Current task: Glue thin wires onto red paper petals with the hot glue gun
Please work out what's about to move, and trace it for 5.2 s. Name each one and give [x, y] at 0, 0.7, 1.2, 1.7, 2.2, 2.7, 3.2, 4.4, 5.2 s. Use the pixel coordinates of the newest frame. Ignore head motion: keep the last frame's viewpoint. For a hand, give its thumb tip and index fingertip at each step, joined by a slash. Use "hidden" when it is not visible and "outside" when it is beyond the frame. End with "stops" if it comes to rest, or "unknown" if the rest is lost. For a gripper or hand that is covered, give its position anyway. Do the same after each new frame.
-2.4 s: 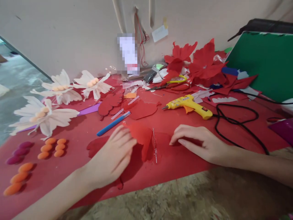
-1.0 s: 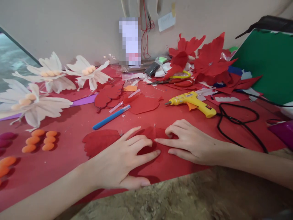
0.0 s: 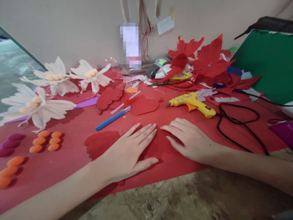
left hand: [160, 161]/[157, 131] [161, 156]/[160, 128] [161, 171]/[166, 140] [159, 174]/[171, 153] [154, 171]/[164, 147] [149, 156]/[156, 149] [146, 149]/[152, 151] [146, 148]/[152, 151] [152, 156]/[139, 161]
right hand: [169, 135]/[161, 129] [170, 135]/[162, 128] [170, 134]/[162, 129] [173, 131]/[166, 130] [159, 101]/[157, 103] [136, 93]/[140, 91] [153, 90]/[157, 88] [146, 81]/[149, 79] [136, 70]/[137, 66]

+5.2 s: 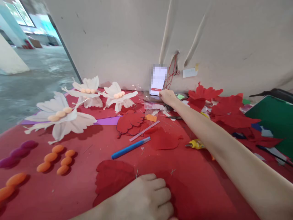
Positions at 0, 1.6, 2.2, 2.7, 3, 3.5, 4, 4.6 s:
red layered paper petal: [176, 189] [176, 189] [168, 218] outside outside outside stops
long thin wire: hidden [221, 213] [216, 218] [210, 208] [199, 200] [195, 204] [185, 202] [185, 200]
left hand: outside [99, 218]/[118, 179] [160, 209]/[163, 185] [140, 182]/[147, 172] [145, 218]/[158, 202] outside/[160, 217] outside outside
right hand: [158, 99]/[159, 95] outside outside outside [198, 218]/outside outside outside [179, 215]/[174, 217]

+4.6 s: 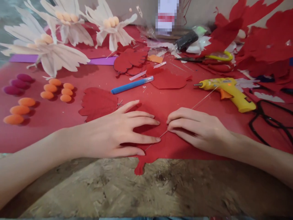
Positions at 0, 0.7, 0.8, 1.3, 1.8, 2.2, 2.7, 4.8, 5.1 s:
long thin wire: [181, 119] [184, 115] [185, 116] [201, 104] [237, 106] [211, 120] [204, 119] [225, 32] [216, 35]
scissors with red and yellow handles: [208, 59] [208, 59] [208, 59] [208, 59] [208, 59] [208, 59] [208, 59] hidden [216, 98]
left hand: [144, 151]/[157, 143] [143, 148]/[158, 143] [143, 148]/[159, 143] [163, 114]/[163, 122] [175, 111]/[179, 117] [157, 107]/[159, 116] [143, 109]/[145, 116] [179, 66]/[185, 68] [178, 68]/[182, 71]
right hand: [174, 127]/[168, 132] [175, 123]/[170, 128] [175, 122]/[171, 128] [190, 113]/[179, 119] [201, 107]/[186, 113] [292, 21]/[264, 30] [204, 65]/[202, 59] unknown

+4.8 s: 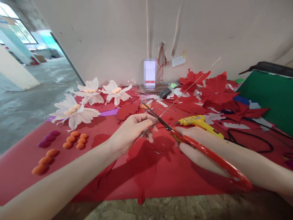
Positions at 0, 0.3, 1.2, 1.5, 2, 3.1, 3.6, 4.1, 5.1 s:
long thin wire: [176, 101] [173, 102] [161, 114] stops
short thin wire piece: hidden hidden [151, 124] [153, 122] [151, 119] [163, 132] [163, 162] stops
scissors with red and yellow handles: hidden [183, 138] [179, 129] [182, 117] [189, 103] [180, 107] stops
left hand: [154, 123]/[156, 125] [154, 123]/[156, 125] [155, 120]/[151, 128] [155, 118]/[152, 126] [152, 118]/[153, 125] [160, 120]/[160, 130] [139, 186]/[145, 172] [137, 189]/[143, 173] [150, 167]/[148, 169]

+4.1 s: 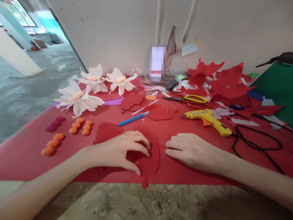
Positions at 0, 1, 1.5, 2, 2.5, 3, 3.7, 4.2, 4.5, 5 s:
red layered paper petal: [148, 156] [150, 157] [153, 154] [154, 150] [158, 153] stops
short thin wire piece: [167, 152] [166, 152] [168, 155] [175, 162] [165, 150] [167, 149] [166, 146] [164, 150] stops
left hand: [142, 175]/[147, 161] [154, 156]/[153, 157] [148, 140]/[150, 144] [144, 132]/[149, 139] [148, 143]/[151, 144] stops
right hand: [169, 152]/[169, 156] [170, 150]/[166, 154] [172, 157]/[168, 164] [175, 160]/[183, 168] [172, 147]/[164, 151] [167, 163]/[165, 131] [168, 162]/[163, 129] [165, 166]/[160, 132] [165, 166]/[160, 134] [164, 167]/[159, 134]

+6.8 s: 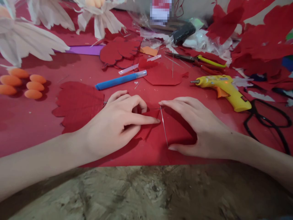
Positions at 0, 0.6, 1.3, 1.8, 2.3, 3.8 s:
left hand: [139, 118]/[158, 124] [139, 118]/[158, 127] [139, 119]/[158, 126] [140, 118]/[158, 127] [145, 117]/[153, 119] [166, 145]/[166, 106]
right hand: [166, 145]/[161, 106] [164, 150]/[159, 106] [163, 151]/[158, 106] [172, 140]/[167, 108] [189, 147]/[171, 142] [197, 142]/[175, 139]

